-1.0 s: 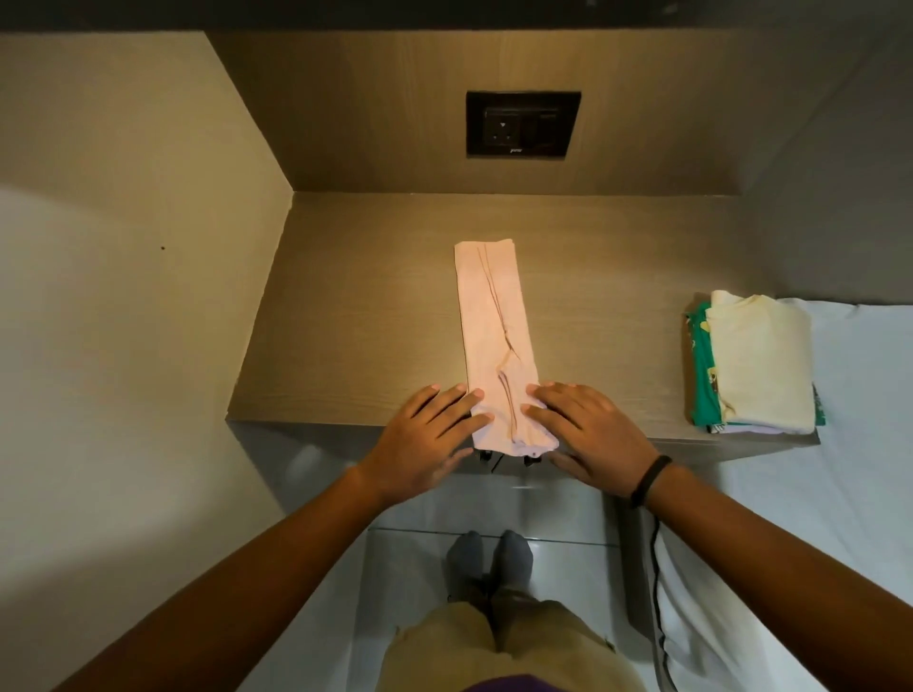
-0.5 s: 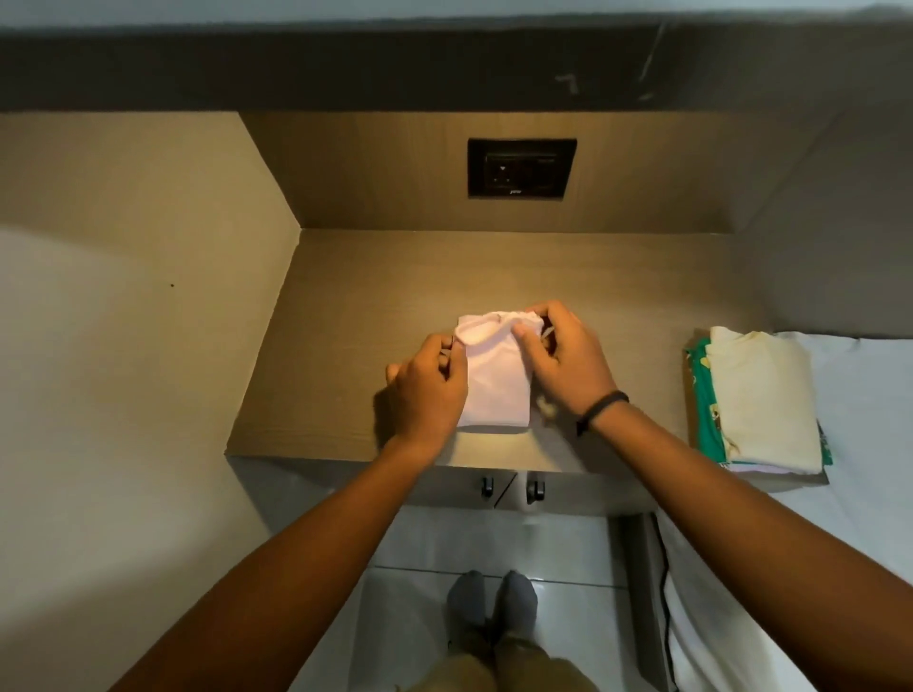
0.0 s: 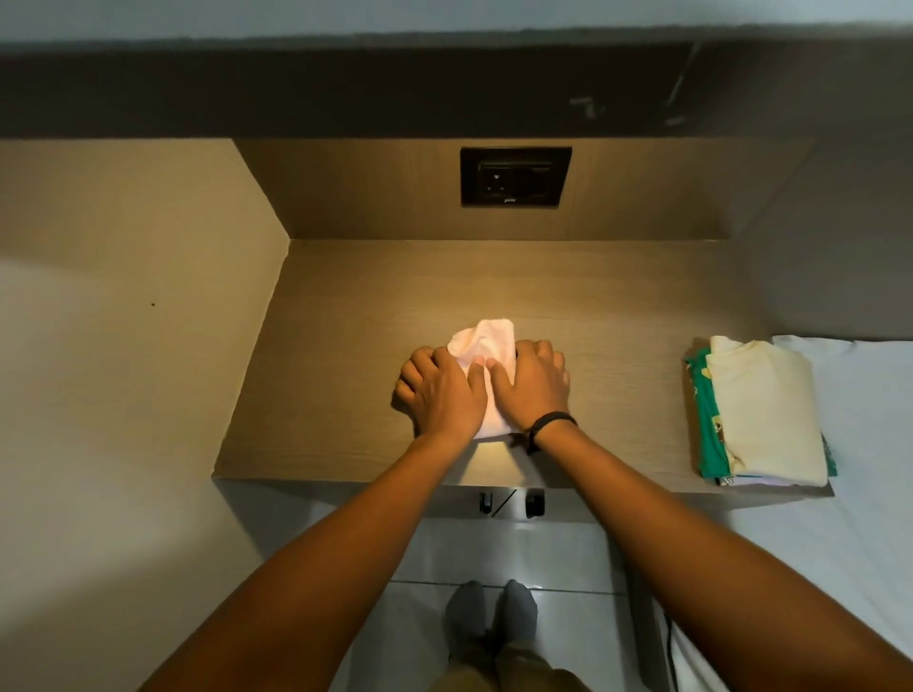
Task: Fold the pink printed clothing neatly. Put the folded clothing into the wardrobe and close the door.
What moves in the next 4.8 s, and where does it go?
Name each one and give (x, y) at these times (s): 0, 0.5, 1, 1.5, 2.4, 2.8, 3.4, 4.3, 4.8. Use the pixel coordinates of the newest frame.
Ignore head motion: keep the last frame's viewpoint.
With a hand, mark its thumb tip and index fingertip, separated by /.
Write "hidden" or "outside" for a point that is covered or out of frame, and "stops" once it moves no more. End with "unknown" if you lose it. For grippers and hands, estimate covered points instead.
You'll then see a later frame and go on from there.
pink garment: (485, 374) (675, 400) (777, 406) (765, 407) hidden outside hidden hidden hidden
stack of folded cream and green clothes: (763, 412) (763, 412) (763, 412) (735, 475) outside outside outside outside outside
left hand: (475, 361)/(446, 364) (637, 368)/(629, 351) (742, 373)/(729, 339) (744, 393)/(711, 349) unknown
right hand: (493, 362)/(513, 359) (709, 376)/(729, 366) (813, 372)/(838, 347) (787, 381)/(823, 348) unknown

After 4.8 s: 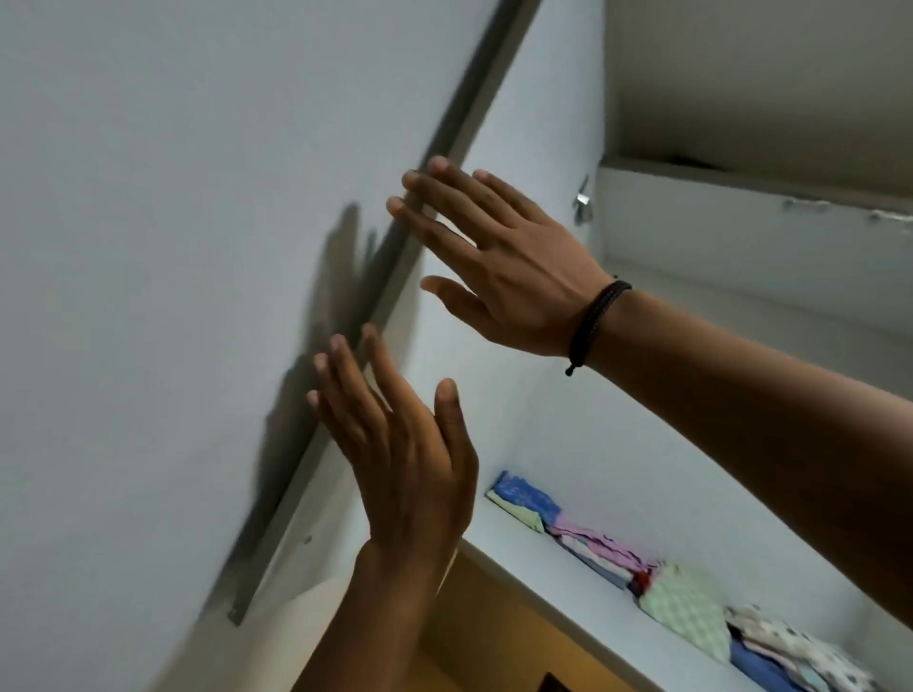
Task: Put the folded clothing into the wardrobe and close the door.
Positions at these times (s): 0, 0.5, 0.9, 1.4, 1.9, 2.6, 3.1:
brown wardrobe door with black handle: (449, 271) (534, 382) (644, 394) (640, 415) (795, 418) stops
brown wardrobe door with black handle: outside outside outside outside outside outside (891, 530)
left hand: (440, 383)/(369, 341) (634, 510)/(557, 437) (788, 571)/(716, 513) (765, 558)/(709, 502) outside unknown
right hand: (433, 274)/(411, 197) (597, 369)/(569, 306) (778, 484)/(742, 426) (764, 475)/(744, 424) outside unknown

